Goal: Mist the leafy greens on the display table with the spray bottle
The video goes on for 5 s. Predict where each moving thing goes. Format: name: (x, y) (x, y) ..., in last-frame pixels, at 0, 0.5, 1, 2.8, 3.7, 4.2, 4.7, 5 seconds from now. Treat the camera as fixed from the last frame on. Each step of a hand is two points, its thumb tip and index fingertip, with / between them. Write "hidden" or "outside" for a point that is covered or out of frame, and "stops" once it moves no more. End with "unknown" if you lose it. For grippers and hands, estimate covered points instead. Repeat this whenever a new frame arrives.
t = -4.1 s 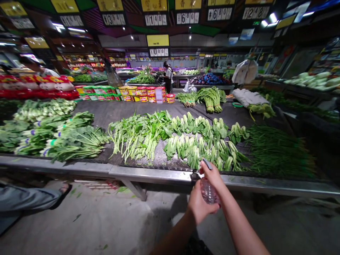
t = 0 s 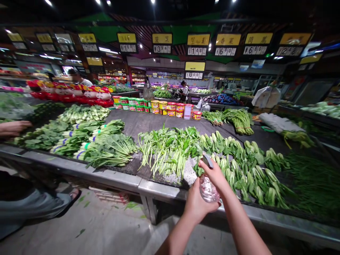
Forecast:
clear spray bottle: (208, 184) (203, 190) (198, 198) (180, 191) (185, 166) (182, 162) (174, 164) (169, 165)
left hand: (221, 205)/(207, 180) (212, 212)/(201, 187) unknown
right hand: (201, 161)/(200, 163) (197, 165)/(196, 165) (194, 171)/(193, 172) (178, 166)/(178, 167) (182, 146)/(182, 151) (179, 144)/(178, 147) (172, 146)/(172, 147) (167, 146)/(167, 149)

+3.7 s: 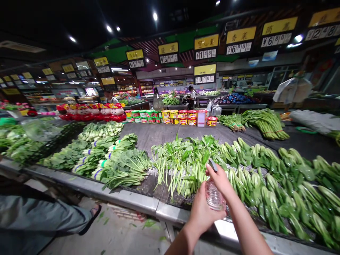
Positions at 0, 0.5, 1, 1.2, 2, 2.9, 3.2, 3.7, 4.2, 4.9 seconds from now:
clear spray bottle: (214, 191) (209, 186) (199, 188) (193, 190) (177, 195) (167, 191) (165, 190) (161, 191) (159, 193) (152, 194)
left hand: (227, 213)/(209, 181) (220, 206)/(201, 177) (209, 208)/(193, 179) (202, 212)/(188, 181) (185, 218)/(174, 185) (173, 211)/(164, 181) (170, 210)/(163, 180) (167, 210)/(159, 182) (166, 213)/(158, 183) (159, 214)/(152, 185)
right hand: (206, 164)/(207, 170) (203, 161)/(200, 164) (195, 164)/(194, 164) (188, 165)/(188, 168) (171, 169)/(174, 174) (162, 166)/(164, 172) (161, 166)/(164, 168) (156, 167)/(159, 172) (154, 168)/(157, 171) (147, 169)/(151, 175)

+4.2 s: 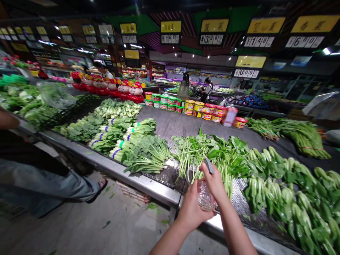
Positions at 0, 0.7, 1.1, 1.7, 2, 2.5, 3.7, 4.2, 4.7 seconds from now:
clear spray bottle: (206, 191) (198, 192) (198, 196) (191, 203) (179, 201) (171, 206) (175, 217) (181, 224) (193, 230)
left hand: (214, 215)/(200, 180) (208, 214)/(193, 180) (207, 219)/(191, 183) (199, 228)/(187, 189) (186, 226)/(175, 188) (177, 234)/(169, 192) (181, 248)/(177, 207) outside/(183, 212) outside/(193, 217)
right hand: (203, 163)/(200, 166) (195, 163)/(193, 169) (194, 167)/(192, 168) (187, 172)/(186, 178) (176, 171)/(175, 176) (170, 176)/(171, 178) (177, 186)/(177, 188) (183, 190)/(183, 192) (195, 194)/(193, 200)

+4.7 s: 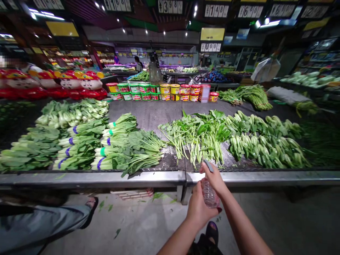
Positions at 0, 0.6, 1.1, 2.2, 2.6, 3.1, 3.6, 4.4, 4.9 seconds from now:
clear spray bottle: (209, 190) (211, 190) (220, 188) (226, 166) (219, 153) (216, 152) (211, 144) (207, 150) (204, 153)
left hand: (222, 212)/(206, 182) (221, 211)/(208, 183) (230, 210)/(216, 182) (237, 184)/(221, 161) (229, 167)/(214, 148) (228, 165)/(212, 148) (222, 156)/(208, 140) (217, 162)/(203, 144) (215, 166)/(201, 148)
right hand: (203, 164)/(201, 170) (208, 164)/(205, 167) (214, 163)/(213, 165) (223, 143)/(218, 144) (215, 136)/(213, 131) (211, 134)/(207, 134) (205, 126)/(203, 130) (201, 131)/(197, 132) (196, 135)/(194, 136)

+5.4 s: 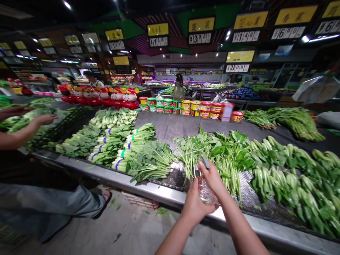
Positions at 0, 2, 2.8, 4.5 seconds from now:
clear spray bottle: (206, 186) (205, 209) (215, 184) (254, 185)
right hand: (200, 162)/(199, 162) (201, 182)/(200, 180) (209, 159)/(208, 165) unknown

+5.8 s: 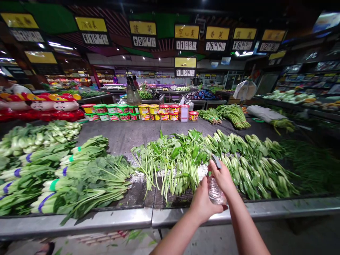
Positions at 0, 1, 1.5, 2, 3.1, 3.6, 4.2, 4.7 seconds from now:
clear spray bottle: (215, 186) (221, 193) (219, 210) (209, 213) (186, 235) (173, 244) (161, 247) (155, 250)
left hand: (229, 211)/(214, 180) (232, 218)/(217, 184) (230, 243)/(215, 200) (220, 248)/(205, 201) outside/(184, 219) outside/(175, 233) outside/(161, 228) outside/(157, 231)
right hand: (211, 161)/(209, 165) (219, 167)/(216, 171) (216, 179)/(214, 187) unknown

